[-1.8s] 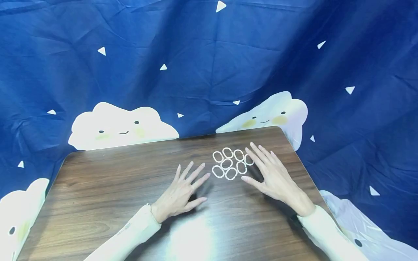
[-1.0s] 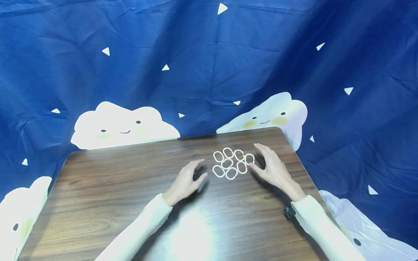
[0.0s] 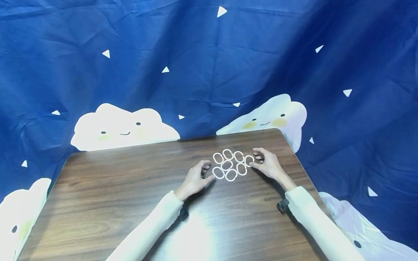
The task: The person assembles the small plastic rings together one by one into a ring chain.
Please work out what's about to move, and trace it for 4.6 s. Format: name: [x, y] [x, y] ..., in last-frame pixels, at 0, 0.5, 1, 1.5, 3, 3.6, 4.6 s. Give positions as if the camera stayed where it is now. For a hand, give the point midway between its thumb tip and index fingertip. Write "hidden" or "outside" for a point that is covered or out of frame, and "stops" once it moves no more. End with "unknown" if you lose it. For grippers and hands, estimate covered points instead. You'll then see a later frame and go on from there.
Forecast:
small white plastic ring: [218, 173] [218, 173] [218, 173] [218, 173] [216, 178] [215, 180] [219, 182]
small white plastic ring: [249, 161] [249, 161] [249, 161] [249, 162] [257, 170] [248, 171] [233, 174]
right hand: [257, 156] [254, 159] [254, 161] [254, 162] [265, 165] [257, 167] [244, 171]

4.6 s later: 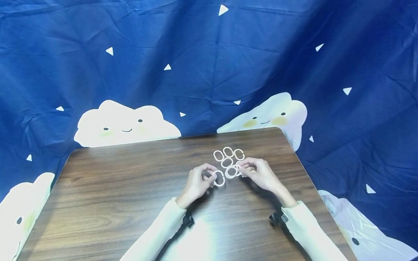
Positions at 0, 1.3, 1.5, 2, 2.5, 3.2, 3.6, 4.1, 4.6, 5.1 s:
small white plastic ring: [219, 179] [223, 186] [223, 187] [223, 190] [222, 198] [225, 204] [225, 202] stops
small white plastic ring: [233, 171] [226, 178] [227, 179] [226, 180] [228, 185] [227, 194] [228, 193] [227, 192] stops
left hand: [222, 174] [226, 180] [226, 181] [227, 183] [227, 189] [226, 192] [227, 186] stops
right hand: [243, 168] [236, 176] [235, 177] [236, 177] [235, 180] [233, 187] [233, 186] [232, 186] [235, 177] [243, 165]

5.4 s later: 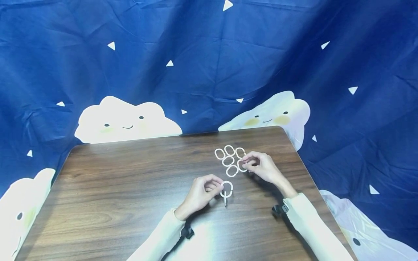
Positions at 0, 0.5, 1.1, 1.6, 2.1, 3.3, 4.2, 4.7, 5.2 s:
small white plastic ring: [242, 165] [242, 165] [243, 165] [242, 165] [243, 167] [245, 173] [240, 173] [237, 173] [236, 174]

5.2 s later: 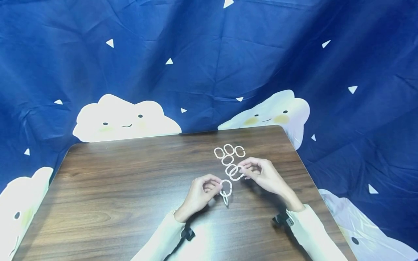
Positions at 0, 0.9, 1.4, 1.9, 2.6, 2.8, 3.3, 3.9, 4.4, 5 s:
small white plastic ring: [225, 199] [225, 197] [225, 198] [223, 198] [222, 199] [221, 198] [222, 198] [224, 201] [223, 221] [223, 213]
small white plastic ring: [225, 188] [225, 186] [225, 188] [226, 189] [226, 192] [226, 192] [225, 194] [225, 200] [224, 214] [225, 203]
small white plastic ring: [236, 173] [231, 180] [228, 182] [226, 185] [227, 182] [227, 181] [230, 182] [228, 191] [227, 201] [230, 192]
right hand: [244, 169] [238, 177] [236, 179] [234, 182] [235, 177] [235, 176] [237, 177] [235, 184] [234, 192] [236, 186]

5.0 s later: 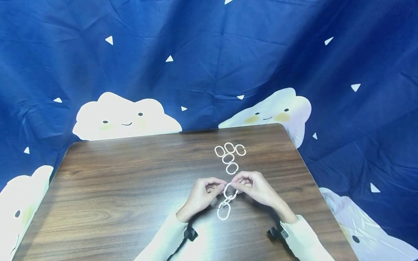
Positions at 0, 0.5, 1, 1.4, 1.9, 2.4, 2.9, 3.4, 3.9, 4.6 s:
small white plastic ring: [231, 191] [230, 189] [227, 188] [226, 186] [224, 184] stops
right hand: [237, 185] [236, 183] [240, 174] [242, 167] [238, 166] [237, 169] [238, 172] [244, 169] [246, 166] [240, 172]

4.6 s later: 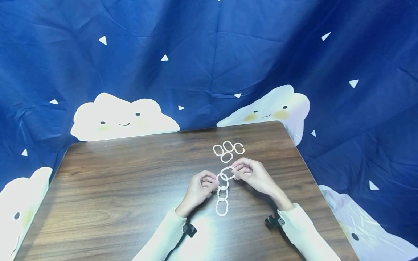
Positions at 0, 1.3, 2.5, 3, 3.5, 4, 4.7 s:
left hand: [223, 182] [222, 182] [221, 181] [221, 180] [225, 171] [230, 171] [230, 172]
right hand: [238, 171] [232, 174] [235, 168] [233, 166] [233, 165] [234, 166] [240, 158]

